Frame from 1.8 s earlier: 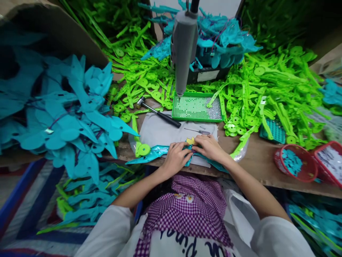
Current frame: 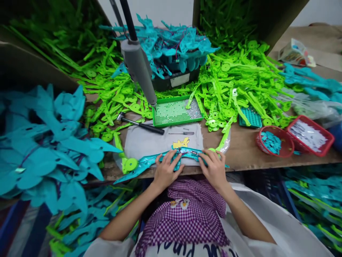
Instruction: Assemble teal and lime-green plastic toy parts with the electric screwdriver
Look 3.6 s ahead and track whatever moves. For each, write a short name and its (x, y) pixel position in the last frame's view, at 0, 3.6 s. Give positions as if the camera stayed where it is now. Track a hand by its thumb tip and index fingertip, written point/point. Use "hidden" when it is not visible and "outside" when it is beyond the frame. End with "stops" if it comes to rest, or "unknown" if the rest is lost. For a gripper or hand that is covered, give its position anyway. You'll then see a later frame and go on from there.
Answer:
left hand: (181, 165)/(182, 155) (185, 164)/(189, 160)

